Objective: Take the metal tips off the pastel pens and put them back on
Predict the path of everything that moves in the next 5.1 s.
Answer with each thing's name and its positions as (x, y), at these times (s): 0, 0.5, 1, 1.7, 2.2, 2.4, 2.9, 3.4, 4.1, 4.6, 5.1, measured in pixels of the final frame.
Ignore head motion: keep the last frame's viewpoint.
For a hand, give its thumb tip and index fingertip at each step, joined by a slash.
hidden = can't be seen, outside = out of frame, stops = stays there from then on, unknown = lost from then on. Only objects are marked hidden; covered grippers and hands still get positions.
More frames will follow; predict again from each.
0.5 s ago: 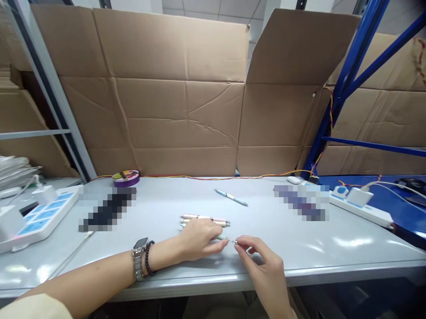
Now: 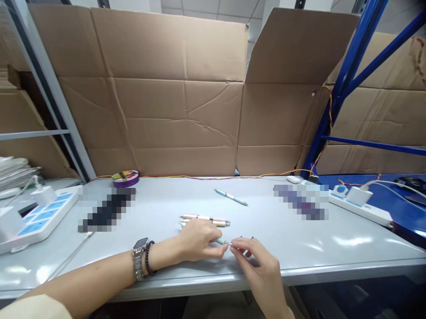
pastel blue pen: (231, 197) (231, 197) (231, 197) (231, 197) (231, 197) (229, 196) (226, 228) (209, 245) (209, 247) (207, 244) (206, 246)
metal pen tip: (231, 245) (234, 238) (231, 240) (259, 236) stops
metal pen tip: (246, 205) (246, 205) (246, 205) (246, 205) (246, 205) (244, 211) (240, 229) (235, 249) stops
left hand: (224, 246)/(209, 246) (222, 237)/(209, 241) (223, 243)/(210, 243) (223, 234)/(221, 229) (218, 231)/(224, 232) (221, 242)/(224, 244) (228, 244)/(230, 226) (232, 254)/(219, 251) (227, 253)/(223, 248) stops
right hand: (237, 248)/(232, 249) (240, 245)/(232, 240) (237, 248)/(229, 242) (260, 235)/(257, 236) (250, 210)/(249, 206) (240, 192)/(242, 198) (254, 227)/(253, 236) (235, 249)/(232, 255) (239, 254)/(233, 249) (237, 247)/(232, 240) (238, 252)/(232, 246)

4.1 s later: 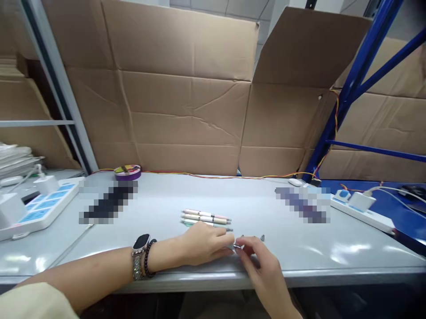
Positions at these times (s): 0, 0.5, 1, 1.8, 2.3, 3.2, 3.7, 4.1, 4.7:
pastel blue pen: (213, 243) (211, 240) (210, 241) (210, 241) (204, 240) (206, 240) (204, 241) (200, 231) (205, 235)
metal pen tip: (238, 247) (236, 243) (238, 245) (240, 246) (235, 249) (240, 248) (234, 251) (252, 245) (258, 246)
left hand: (229, 251)/(225, 245) (230, 248)/(226, 244) (230, 251)/(227, 245) (229, 248)/(225, 247) (227, 252)/(217, 250) (228, 248)/(219, 248) (227, 252)/(218, 251) (223, 237)/(215, 241) (227, 245)/(224, 239)
right hand: (242, 252)/(236, 247) (241, 244)/(235, 238) (241, 250)/(234, 244) (243, 250)/(238, 246) (239, 253)/(233, 251) (248, 255)/(241, 252) (238, 255)/(231, 252) (257, 252)/(252, 249) (260, 246)/(258, 246)

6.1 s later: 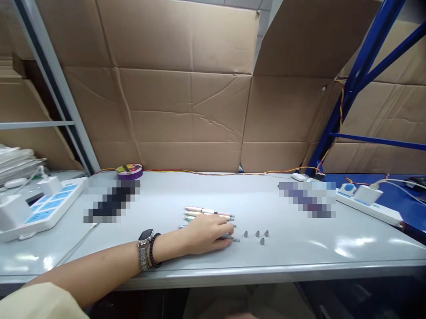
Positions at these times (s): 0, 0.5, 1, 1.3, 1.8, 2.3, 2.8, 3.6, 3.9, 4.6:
pastel blue pen: (209, 233) (208, 233) (209, 233) (210, 233) (220, 229) (220, 232) (219, 235) (219, 236) stops
metal pen tip: (262, 241) (262, 241) (262, 241) (262, 241) (258, 229) (250, 234) (245, 237) (244, 240) (245, 241) (245, 243)
left hand: (229, 241)/(227, 237) (229, 241)/(227, 237) (229, 241)/(227, 237) (230, 244)/(230, 230) (228, 235)/(222, 232) (230, 239)/(227, 236) (230, 241)/(226, 240) (230, 243)/(226, 244) stops

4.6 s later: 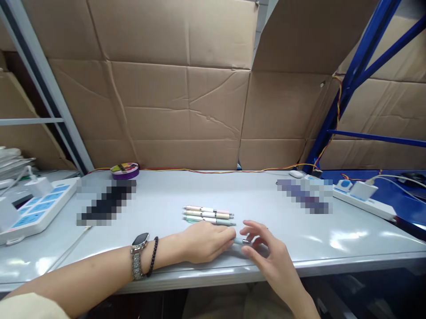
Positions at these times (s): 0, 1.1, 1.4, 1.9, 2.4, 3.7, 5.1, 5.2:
pastel blue pen: (220, 237) (221, 238) (220, 238) (222, 240) (249, 247) (246, 248) (270, 216) (268, 215)
metal pen tip: (246, 242) (246, 243) (245, 244) (248, 245) (274, 234) (271, 238) (296, 227) (292, 228)
left hand: (231, 245)/(226, 245) (230, 244)/(227, 246) (230, 244)/(228, 245) (229, 245)/(229, 246) (234, 292)/(246, 264) (223, 272)/(216, 271) (222, 227)/(225, 221) (220, 225)/(221, 221)
right hand: (244, 241)/(241, 231) (246, 242)/(240, 234) (244, 245)/(240, 243) (242, 245)/(244, 250) (260, 238)/(259, 241) (258, 241)/(258, 244) (283, 224)/(281, 220) (277, 224)/(275, 220)

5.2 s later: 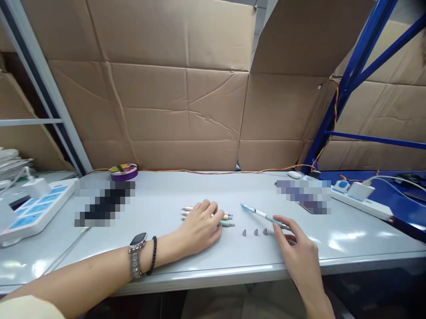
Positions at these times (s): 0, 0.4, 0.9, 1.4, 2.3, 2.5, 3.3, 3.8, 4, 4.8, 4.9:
pastel green pen: (208, 222) (212, 225) (218, 229) (220, 232) (221, 235) stops
metal pen tip: (265, 231) (265, 231) (264, 232) (252, 233) (246, 240) (245, 239) (245, 239) (245, 241) stops
metal pen tip: (290, 229) hidden hidden hidden (281, 238) stops
left hand: (219, 226)/(219, 222) (221, 226)/(219, 222) (228, 236)/(224, 229) (228, 237)/(224, 236) (229, 241)/(224, 241) stops
right hand: (275, 225)/(273, 221) (271, 226)/(267, 223) (267, 228)/(265, 230) (259, 234)/(253, 231) (248, 242)/(245, 240) (248, 239)/(244, 240) (246, 239)/(243, 242) (245, 241)/(244, 246) stops

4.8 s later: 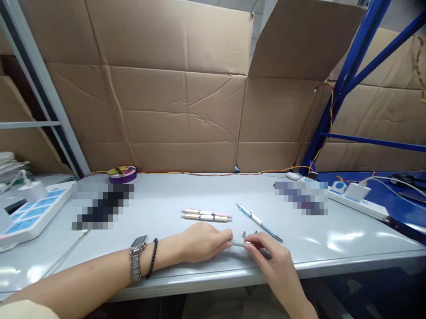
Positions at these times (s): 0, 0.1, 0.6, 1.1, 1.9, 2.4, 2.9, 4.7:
pastel green pen: (220, 239) (220, 239) (221, 240) (220, 241) (236, 244) (235, 244) (238, 251) (248, 218)
metal pen tip: (246, 244) (246, 245) (247, 247) (247, 245) (263, 240) (260, 240) (266, 252) hidden
left hand: (229, 246)/(224, 245) (229, 246)/(224, 244) (229, 247)/(224, 246) (230, 247)/(224, 246) (230, 283)/(238, 261) (231, 281)/(232, 262) (223, 271)/(220, 265) unknown
right hand: (247, 243)/(246, 249) (247, 246)/(245, 247) (247, 244)/(243, 242) (247, 245)/(243, 244) (256, 240)/(254, 244) (254, 241)/(251, 239) (252, 247)/(253, 248) (257, 236)/(255, 236)

